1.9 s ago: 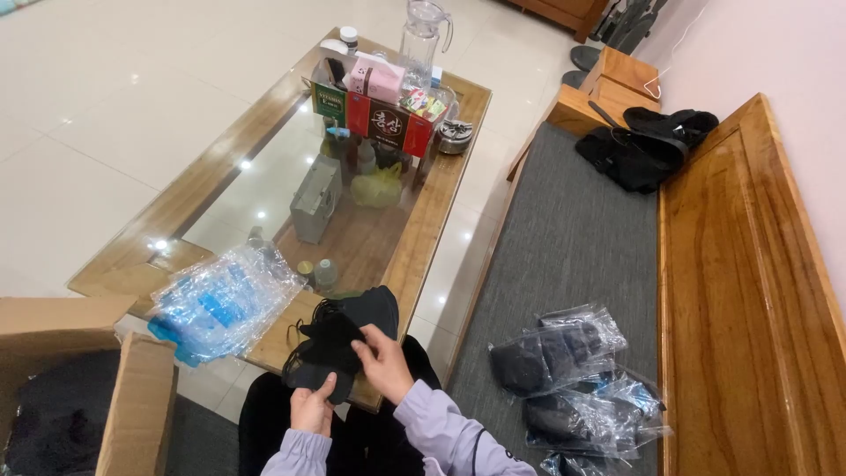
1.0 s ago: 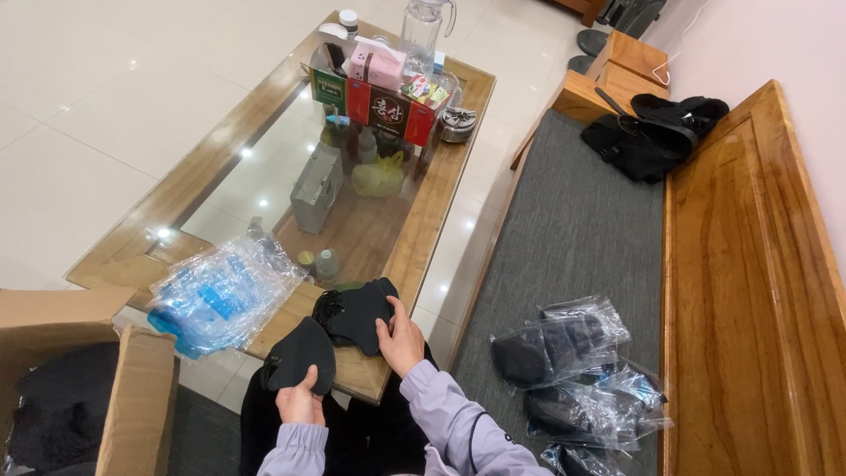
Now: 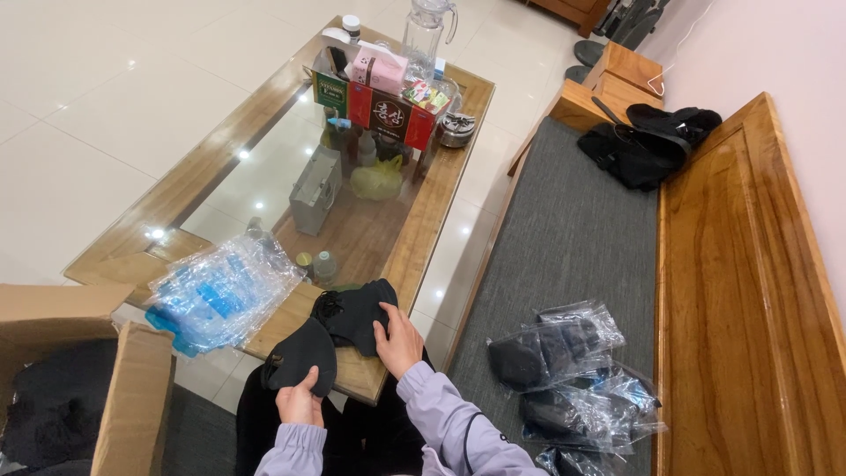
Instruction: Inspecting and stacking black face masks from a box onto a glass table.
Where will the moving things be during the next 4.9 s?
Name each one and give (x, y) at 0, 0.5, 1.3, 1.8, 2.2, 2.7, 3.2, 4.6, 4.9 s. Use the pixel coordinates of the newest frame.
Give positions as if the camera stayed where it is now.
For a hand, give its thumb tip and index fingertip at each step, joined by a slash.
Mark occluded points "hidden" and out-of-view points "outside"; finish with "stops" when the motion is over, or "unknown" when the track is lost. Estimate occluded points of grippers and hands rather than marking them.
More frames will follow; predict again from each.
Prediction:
handful of black face masks: (301, 356) (327, 354) (328, 357) (320, 362) (310, 360) (294, 355) (295, 352) (316, 343) (327, 345)
black face mask: hidden hidden hidden (328, 351) (320, 348) (353, 310) (360, 312) (357, 303) hidden
left hand: (317, 369)/(309, 367) (341, 366)/(340, 359) (343, 370)/(342, 360) (339, 368)/(337, 362) (334, 367)/(303, 389) (306, 368)/(301, 361) (306, 370)/(294, 365) (326, 356)/(317, 346) (336, 358)/(325, 344)
right hand: (378, 322)/(381, 305) (355, 328)/(355, 309) (349, 334)/(347, 315) (345, 339)/(352, 328) (342, 353)/(346, 354) (372, 313)/(380, 318) (382, 318)/(391, 305) (362, 314)/(357, 296) (351, 319)/(350, 303)

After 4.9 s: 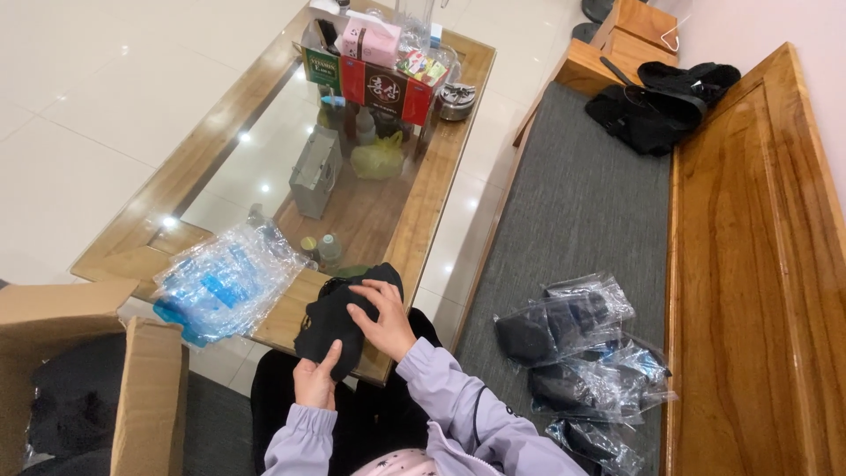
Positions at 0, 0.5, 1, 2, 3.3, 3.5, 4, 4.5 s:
handful of black face masks: (329, 332) (314, 333) (311, 337) (304, 330) (332, 332) (331, 334) (321, 338) (303, 337)
black face mask: hidden (323, 322) (341, 293) (365, 299) (370, 284) (370, 284) (370, 284) hidden
black face mask: hidden hidden hidden hidden hidden (336, 325) (330, 324) (360, 290)
left hand: (339, 344)/(329, 330) (331, 340)/(324, 332) (320, 346)/(314, 349) (314, 346)/(304, 345) (343, 348)/(329, 332) (344, 348)/(329, 332) (336, 344)/(323, 333) (312, 345)/(302, 340)
right hand: (352, 306)/(350, 289) (344, 329)/(346, 315) (365, 300)/(368, 301) (385, 305)/(387, 278) (356, 306)/(358, 288) (355, 307)/(361, 295) (342, 334)/(351, 320) (374, 294)/(379, 300)

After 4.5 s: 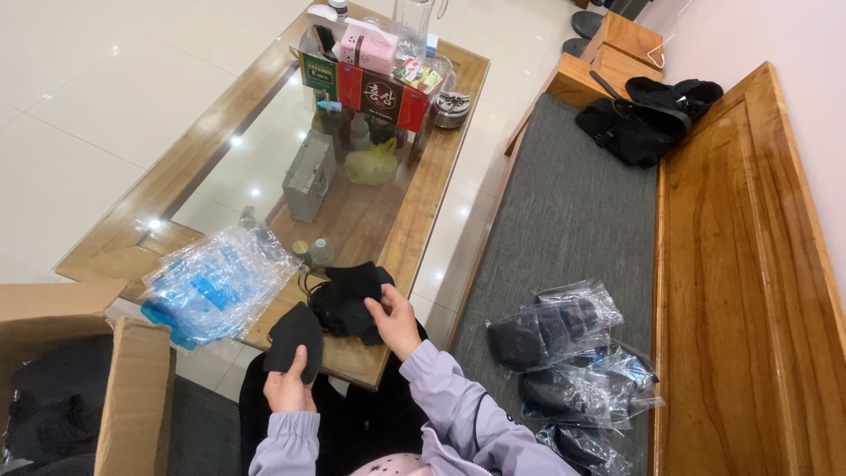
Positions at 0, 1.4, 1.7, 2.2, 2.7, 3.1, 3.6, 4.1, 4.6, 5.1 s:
stack of black face masks: (350, 309) (350, 309) (350, 309) (350, 309) (350, 309) (364, 302) (366, 312) (369, 328) (381, 321) (391, 330)
handful of black face masks: (293, 341) (297, 341) (319, 337) (355, 304) hidden hidden hidden hidden hidden hidden
left hand: (303, 349)/(293, 344) (307, 348)/(299, 347) (326, 346)/(317, 333) (313, 351)/(305, 341) (314, 353)/(308, 340) (312, 353)/(306, 340) (304, 344)/(298, 331) (333, 327)/(314, 267) (323, 342)/(342, 309) (340, 340)/(335, 299)
right hand: (366, 298)/(371, 304) (367, 306)/(371, 286) (331, 332)/(347, 338) (372, 300)/(379, 292) (368, 307)/(393, 277) (361, 308)/(396, 278) (360, 311)/(388, 288) (344, 328)/(355, 286) (351, 335)/(357, 309) (362, 338)/(357, 304)

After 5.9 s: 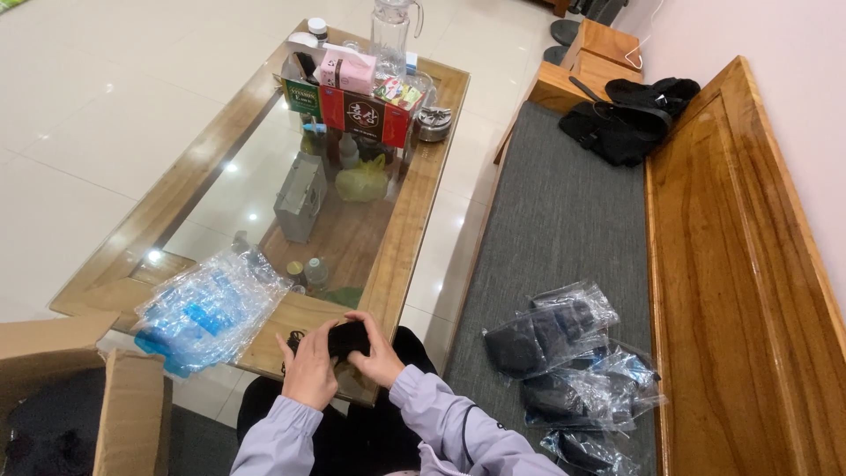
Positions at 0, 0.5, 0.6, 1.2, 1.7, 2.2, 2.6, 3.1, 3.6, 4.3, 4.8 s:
stack of black face masks: (345, 340) (349, 340) (348, 340) (350, 342) (336, 331) (320, 346) (317, 346) (334, 334) (339, 336) (375, 312) (343, 341)
clear plastic bag with blue strip: hidden hidden hidden hidden hidden hidden hidden hidden (204, 312) (293, 334) (291, 330)
left hand: (323, 368)/(336, 323) (336, 362)/(340, 323) (326, 369)/(340, 324) (326, 373)/(342, 327) (325, 340)/(284, 315) (327, 337)/(322, 329) (300, 334)/(319, 317) (291, 339)/(268, 327) (230, 342)/(226, 342) (320, 354)/(310, 347) (320, 343)/(317, 343)
right hand: (355, 354)/(346, 318) (357, 355)/(353, 323) (355, 352)/(351, 329) (358, 354)/(355, 337) (346, 345)/(349, 324) (331, 355)/(333, 341) (326, 354)/(323, 338) (336, 335)/(339, 328) (341, 334)/(342, 331) (377, 312)/(383, 305) (341, 344)/(350, 337)

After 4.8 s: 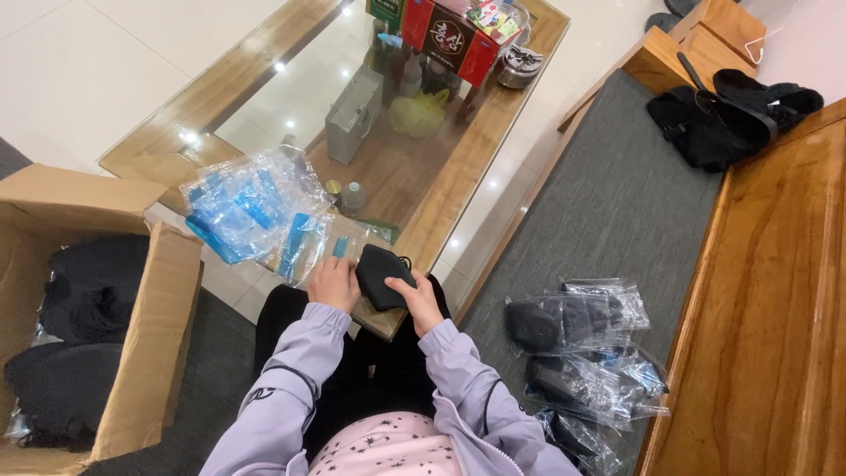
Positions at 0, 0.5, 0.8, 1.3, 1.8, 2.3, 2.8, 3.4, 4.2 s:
stack of black face masks: (383, 276) (379, 279) (388, 277) (387, 272) (378, 283) (394, 267) (360, 300) (367, 284) (387, 290)
clear plastic bag with blue strip: (330, 251) (336, 234) (358, 226) (382, 248) (370, 263) (389, 267) (362, 301) (370, 284) (382, 289)
left hand: (355, 271)/(352, 270) (349, 262)/(343, 261) (368, 274)/(364, 272) (384, 295)/(387, 268) (357, 278)/(349, 263) (366, 288)/(368, 272) (354, 296)/(360, 282) (344, 280)/(358, 263) (376, 287)/(374, 277)
right hand: (382, 279)/(390, 274) (373, 282)/(385, 279) (375, 279)/(388, 270) (388, 274)/(394, 270) (383, 277)/(386, 273) (400, 276)/(401, 264) (382, 295)/(374, 279) (377, 294)/(384, 267) (385, 302)/(391, 274)

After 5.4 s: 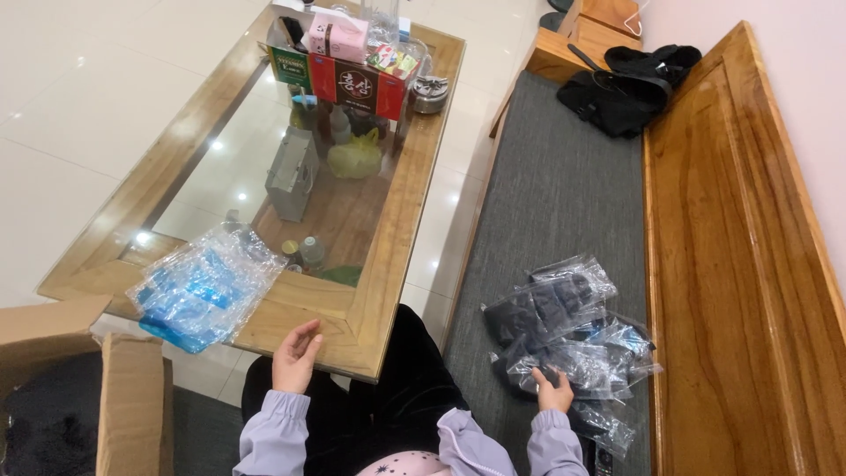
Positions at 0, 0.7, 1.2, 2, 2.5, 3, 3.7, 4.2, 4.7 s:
bundle of black face masks: hidden hidden hidden outside outside (61, 413) (326, 351) (341, 343) (339, 342)
left hand: (321, 338)/(317, 322) (279, 347)/(272, 331) outside outside outside (115, 420)/(81, 404) (325, 360)/(299, 321) (325, 361)/(326, 327) (317, 369)/(326, 331)
right hand: (534, 367)/(547, 364) (427, 303)/(430, 287) (321, 332)/(315, 332) (325, 340)/(319, 341) (324, 337)/(318, 335) (328, 329)/(321, 323) (344, 350)/(339, 328) (348, 353)/(345, 327) (339, 350)/(340, 331)

